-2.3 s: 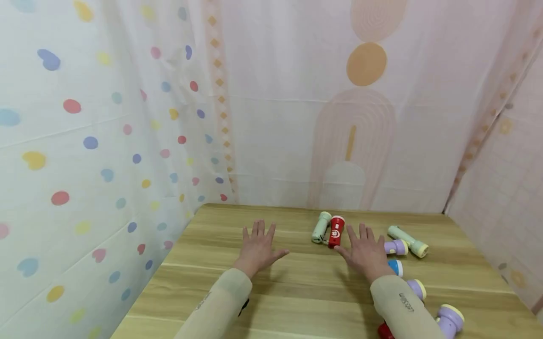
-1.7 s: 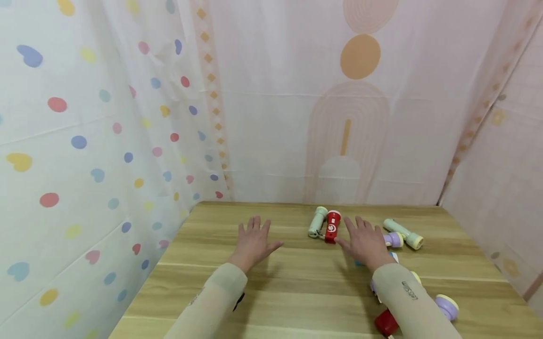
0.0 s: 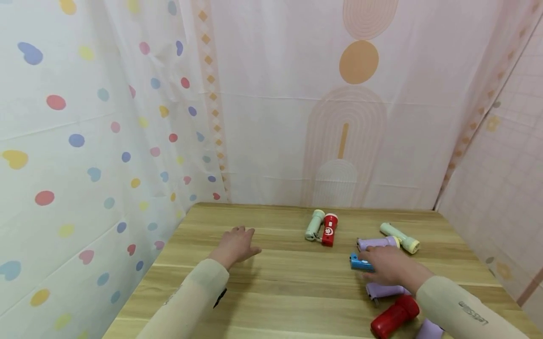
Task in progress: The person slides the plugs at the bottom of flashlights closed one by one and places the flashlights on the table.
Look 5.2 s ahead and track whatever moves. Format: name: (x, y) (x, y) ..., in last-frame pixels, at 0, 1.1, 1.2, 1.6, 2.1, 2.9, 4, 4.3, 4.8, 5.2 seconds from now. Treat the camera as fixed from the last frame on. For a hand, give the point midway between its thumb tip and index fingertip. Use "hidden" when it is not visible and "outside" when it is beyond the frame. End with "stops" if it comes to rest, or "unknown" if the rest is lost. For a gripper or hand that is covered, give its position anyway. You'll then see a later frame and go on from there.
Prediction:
plain red flashlight: (395, 316) (395, 316) (395, 316) (390, 322) (389, 322) (389, 322) (389, 307) (380, 293) (356, 266) (343, 255)
right hand: (346, 268) (375, 314) (376, 316) (378, 318) (377, 322) (373, 305) (373, 300) (364, 287) (340, 262) (327, 248)

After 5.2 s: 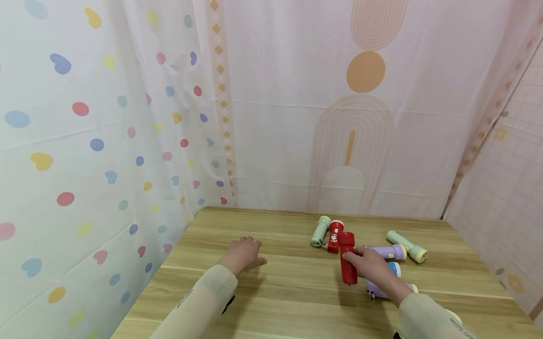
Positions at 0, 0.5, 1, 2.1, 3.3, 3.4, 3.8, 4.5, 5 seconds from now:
plain red flashlight: (348, 258) (339, 254) (337, 251) (328, 250) (318, 251) stops
left hand: (251, 253) (252, 253) (252, 253) (260, 253) (292, 256) (293, 256) (297, 258) stops
right hand: (333, 253) (326, 248) (326, 245) (315, 244) (308, 245) stops

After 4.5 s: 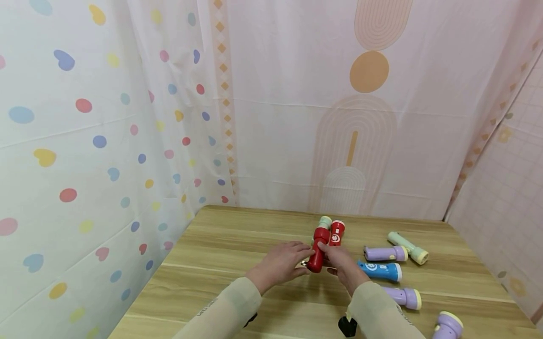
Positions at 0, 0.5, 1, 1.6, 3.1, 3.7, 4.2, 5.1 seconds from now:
plain red flashlight: (318, 250) (318, 251) (318, 252) (317, 251) (309, 250) (304, 253) (300, 256) (276, 261)
left hand: (299, 260) (300, 262) (300, 262) (299, 261) (293, 262) (282, 255) (265, 250) (232, 240)
right hand: (307, 245) (306, 246) (305, 246) (305, 245) (296, 244) (293, 246) (288, 250) (263, 256)

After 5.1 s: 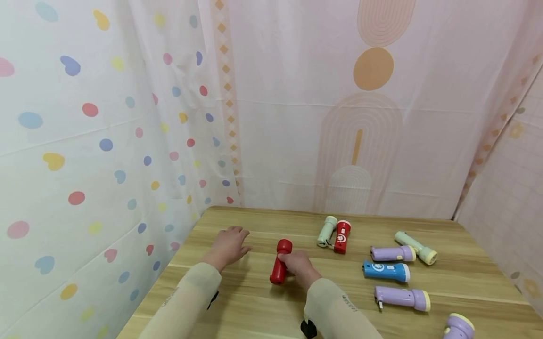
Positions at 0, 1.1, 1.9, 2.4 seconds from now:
plain red flashlight: (281, 262) (266, 270) (263, 273) (263, 273)
right hand: (268, 257) (257, 263) (259, 266) (276, 259)

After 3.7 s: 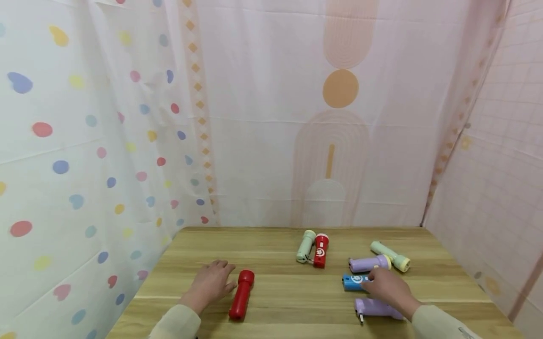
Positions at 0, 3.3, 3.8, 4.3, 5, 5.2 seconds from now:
purple flashlight with yellow rim: hidden hidden (411, 300) (390, 287) (357, 278) (348, 274)

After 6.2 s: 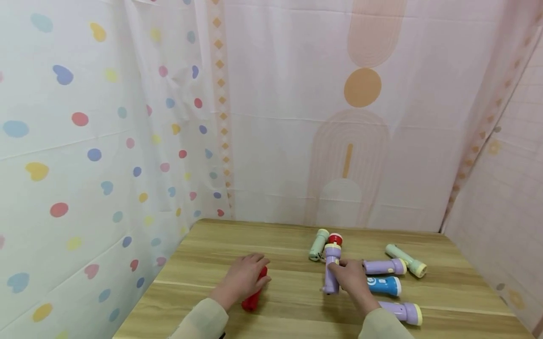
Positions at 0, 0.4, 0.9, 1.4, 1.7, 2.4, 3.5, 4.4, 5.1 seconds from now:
purple flashlight with yellow rim: (332, 269) (329, 271) (322, 272) (319, 277) (318, 278) (315, 281) stops
left hand: (258, 268) (263, 269) (273, 273) (286, 282) (292, 285) (296, 290) stops
right hand: (320, 265) (317, 267) (312, 269) (308, 272) (307, 273) (303, 275) (301, 276) stops

